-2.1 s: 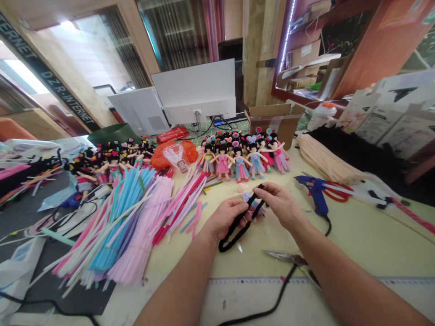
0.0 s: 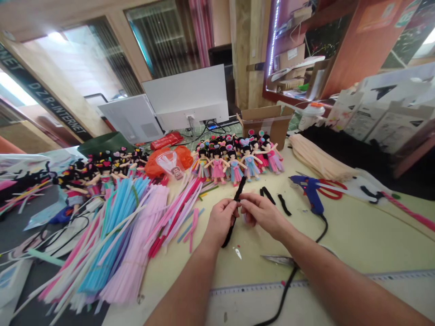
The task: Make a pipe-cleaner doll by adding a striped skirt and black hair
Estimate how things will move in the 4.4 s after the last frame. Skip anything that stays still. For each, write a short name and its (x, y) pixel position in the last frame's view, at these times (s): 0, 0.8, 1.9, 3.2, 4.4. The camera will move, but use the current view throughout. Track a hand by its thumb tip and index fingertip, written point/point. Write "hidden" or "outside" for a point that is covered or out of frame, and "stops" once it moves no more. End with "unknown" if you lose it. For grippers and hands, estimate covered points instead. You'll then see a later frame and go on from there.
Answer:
long folded black pipe cleaner: (234, 211) (232, 215) (241, 219) (240, 234) (242, 222)
short straight black pipe cleaner piece: (269, 196) (266, 184) (249, 189) (247, 197) (254, 191)
left hand: (237, 202)/(238, 209) (237, 203)/(240, 206) (246, 205)/(246, 212) (243, 205)/(242, 193) (250, 210)/(249, 216)
right hand: (240, 202)/(234, 200) (269, 193)/(271, 196) (245, 199)/(248, 198) (238, 208)/(244, 214) (244, 196)/(249, 203)

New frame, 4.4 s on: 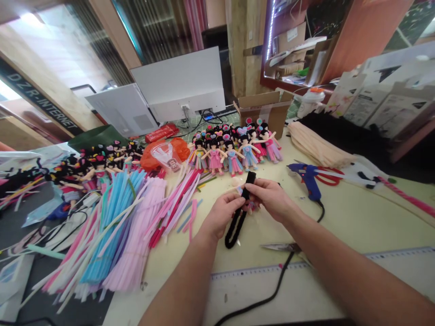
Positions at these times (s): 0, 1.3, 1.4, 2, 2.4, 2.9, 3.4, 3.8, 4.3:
long folded black pipe cleaner: (240, 211) (235, 205) (233, 208) (229, 202) (229, 205) (229, 203) (226, 203) (224, 201) (230, 206)
scissors with pale green handles: (292, 248) (292, 248) (292, 248) (292, 248) (292, 248) (301, 248) (288, 230) (278, 216) (265, 209)
short straight black pipe cleaner piece: (251, 180) (274, 172) (269, 181) stops
left hand: (248, 199)/(246, 205) (240, 196)/(242, 198) (239, 196)/(241, 198) (233, 192)/(234, 192) (233, 193)/(234, 192) (231, 193)/(233, 193) (228, 193)/(230, 192) (228, 191)/(230, 192) (237, 195)/(236, 201)
right hand: (242, 185)/(246, 193) (270, 174)/(267, 172) (269, 176)/(268, 170) (259, 215)/(256, 216) unknown

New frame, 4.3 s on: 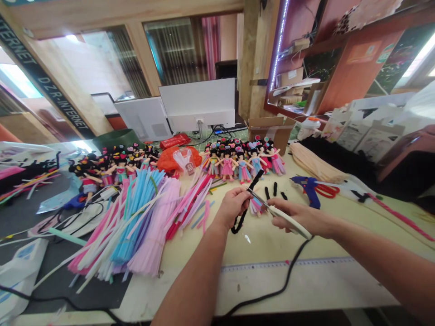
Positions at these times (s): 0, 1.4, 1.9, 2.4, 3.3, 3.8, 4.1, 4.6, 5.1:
long folded black pipe cleaner: (246, 202) (248, 209) (236, 209) (227, 195) (236, 192) (265, 211) (282, 211) (302, 255) (321, 313)
scissors with pale green handles: (273, 210) (269, 210) (297, 240) (299, 251) stops
short straight black pipe cleaner piece: hidden hidden (247, 181) (237, 189) (276, 186) (273, 192) stops
left hand: (252, 192)/(251, 198) (255, 197)/(253, 203) (244, 191)/(242, 195) (225, 179)/(225, 184) (235, 179)/(233, 185) (273, 186)/(261, 184) (291, 196)/(277, 189) (300, 219)/(290, 212) (304, 249)/(295, 238)
right hand: (268, 223)/(261, 211) (271, 221)/(261, 216) (304, 245)/(296, 238) unknown

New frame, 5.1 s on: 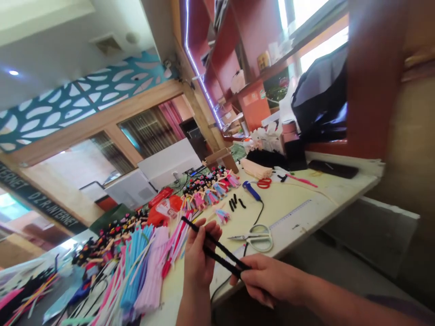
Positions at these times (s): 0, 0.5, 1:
long folded black pipe cleaner: (216, 249) (265, 184) (262, 156)
left hand: (205, 224)/(202, 221) (197, 215)/(200, 211) (199, 214)/(199, 216)
right hand: (244, 281)/(234, 285) (275, 196)/(271, 201) (269, 160)/(267, 159)

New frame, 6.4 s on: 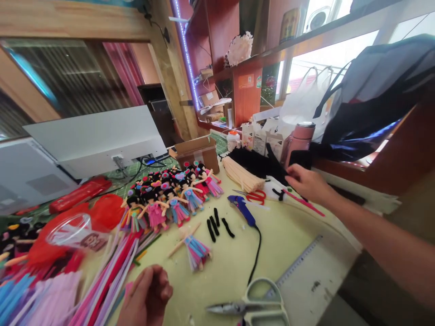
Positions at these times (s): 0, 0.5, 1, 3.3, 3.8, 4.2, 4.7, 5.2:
long folded black pipe cleaner: (279, 169) (293, 230) stops
short bent black pipe cleaner piece: (228, 227) (228, 227) (228, 227) (228, 227) (228, 227) (228, 227) (224, 222) (185, 257)
left hand: (156, 269)/(158, 274) (163, 273)/(165, 276) (167, 274)/(169, 277) unknown
right hand: (285, 178)/(284, 176) (302, 214)/(294, 211) (280, 192)/(277, 190) unknown

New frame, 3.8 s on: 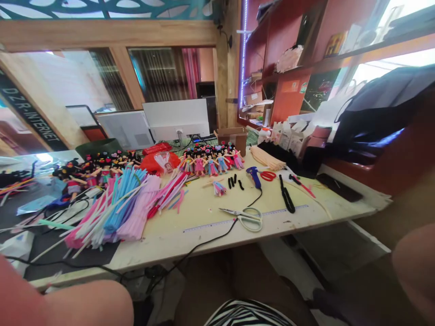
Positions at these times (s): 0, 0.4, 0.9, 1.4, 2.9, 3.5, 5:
short bent black pipe cleaner piece: (241, 185) (241, 185) (238, 179) (213, 180) (224, 190) hidden hidden

